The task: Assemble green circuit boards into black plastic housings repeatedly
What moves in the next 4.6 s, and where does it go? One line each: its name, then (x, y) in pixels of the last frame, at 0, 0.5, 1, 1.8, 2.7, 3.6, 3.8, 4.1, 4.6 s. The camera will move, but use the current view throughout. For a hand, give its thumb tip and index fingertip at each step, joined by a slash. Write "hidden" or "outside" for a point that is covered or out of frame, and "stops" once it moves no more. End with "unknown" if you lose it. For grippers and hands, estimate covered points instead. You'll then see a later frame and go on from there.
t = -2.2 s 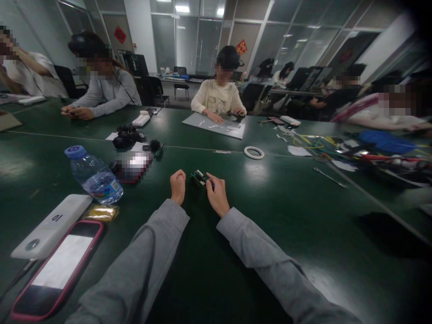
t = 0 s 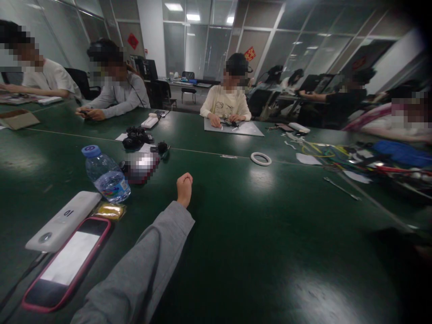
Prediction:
green circuit board with small display: hidden hidden (200, 182) (210, 181) (205, 185) (205, 183) (206, 183) (206, 181) (206, 175)
black plastic housing: (397, 249) (257, 206) (199, 188) (210, 180) (205, 184) (205, 183) (205, 182) (206, 182) (207, 175)

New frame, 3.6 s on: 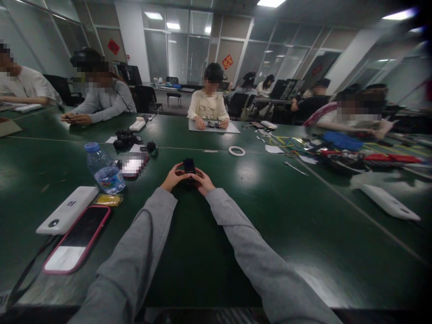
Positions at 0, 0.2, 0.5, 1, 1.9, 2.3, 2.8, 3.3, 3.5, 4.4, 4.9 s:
left hand: (190, 176)/(185, 164) (190, 175)/(185, 163) (190, 175)/(184, 162) (190, 168)/(185, 160) (188, 168)/(187, 163) (188, 168)/(187, 163) (186, 165)/(187, 164) (188, 169)/(187, 163) stops

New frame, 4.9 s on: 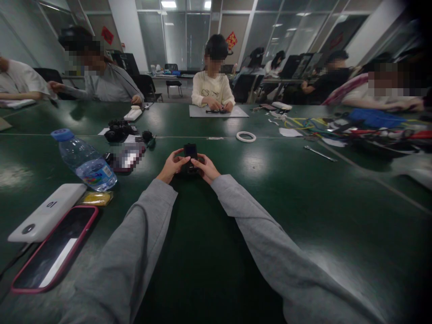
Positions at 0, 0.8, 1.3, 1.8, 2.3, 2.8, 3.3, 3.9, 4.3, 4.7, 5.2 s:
green circuit board with small display: (191, 157) (189, 158) (190, 158) (186, 160) (183, 162) (183, 164) (186, 165) (188, 166) (188, 166) stops
black plastic housing: (190, 157) (188, 158) (189, 158) (186, 160) (184, 162) (184, 162) (209, 151) (204, 155) stops
right hand: (192, 160)/(195, 155) (190, 162)/(193, 156) (190, 161)/(194, 155) (188, 160)/(189, 155) (189, 162)/(188, 159) (182, 172)/(185, 154) (206, 155)/(215, 146) (201, 159)/(208, 149) (201, 159)/(208, 149) (204, 157)/(211, 150) (204, 156)/(211, 150)

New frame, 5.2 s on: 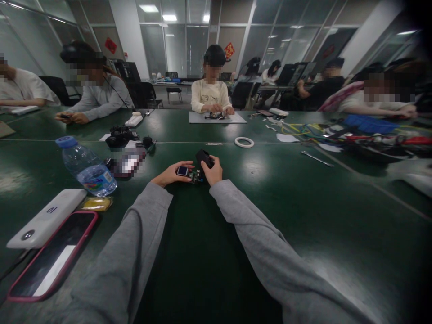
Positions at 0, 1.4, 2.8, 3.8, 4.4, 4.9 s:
left hand: (189, 181)/(193, 163) (191, 172)/(189, 167) (189, 169)/(189, 166) stops

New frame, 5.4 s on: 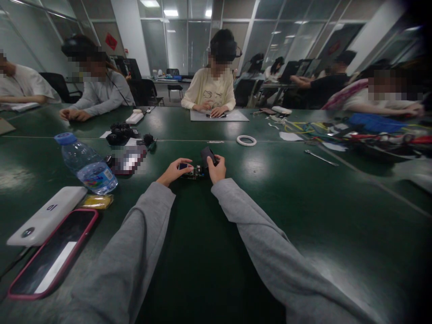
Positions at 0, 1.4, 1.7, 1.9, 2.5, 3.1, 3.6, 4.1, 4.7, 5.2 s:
green circuit board with small display: (192, 171) (184, 163) (184, 162) (182, 160) (182, 162) (190, 168) (190, 167) (191, 163) (196, 167) (195, 168)
black plastic housing: (209, 157) (202, 162) (202, 160) (201, 160) (208, 159) (272, 172) (362, 189) stops
left hand: (192, 168)/(191, 162) (185, 166)/(179, 151) (182, 165)/(176, 150) (179, 164)/(173, 152) (180, 164)/(175, 152) (186, 170)/(184, 156) (186, 171)/(185, 157) (179, 170)/(186, 159) stops
right hand: (209, 157)/(215, 156) (211, 159)/(210, 158) (200, 161)/(206, 155) (202, 164)/(204, 157) (207, 160)/(217, 154) unknown

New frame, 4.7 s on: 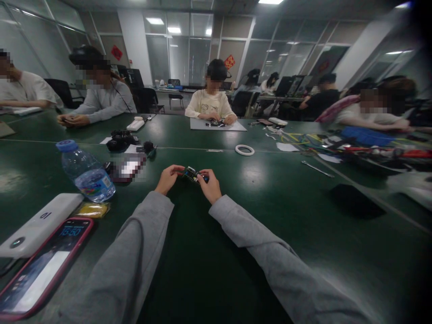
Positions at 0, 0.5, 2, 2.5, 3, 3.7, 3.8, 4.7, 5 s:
green circuit board with small display: (195, 176) (193, 177) (346, 180) (354, 189) (283, 186) (184, 181) (186, 180) (192, 176) (193, 177)
black plastic housing: (356, 202) (356, 202) (356, 202) (356, 202) (272, 194) (185, 185) (187, 183) (192, 179) (193, 180)
left hand: (177, 175)/(183, 169) (177, 176)/(183, 169) (177, 175)/(183, 169) (177, 176)/(183, 170) (178, 175)/(183, 170) (175, 162)/(182, 166) (177, 163)/(183, 166) (183, 167)/(184, 166) (186, 171)/(185, 167)
right hand: (199, 176)/(200, 173) (195, 182)/(196, 173) (328, 186)/(346, 173) (356, 189)/(374, 185) unknown

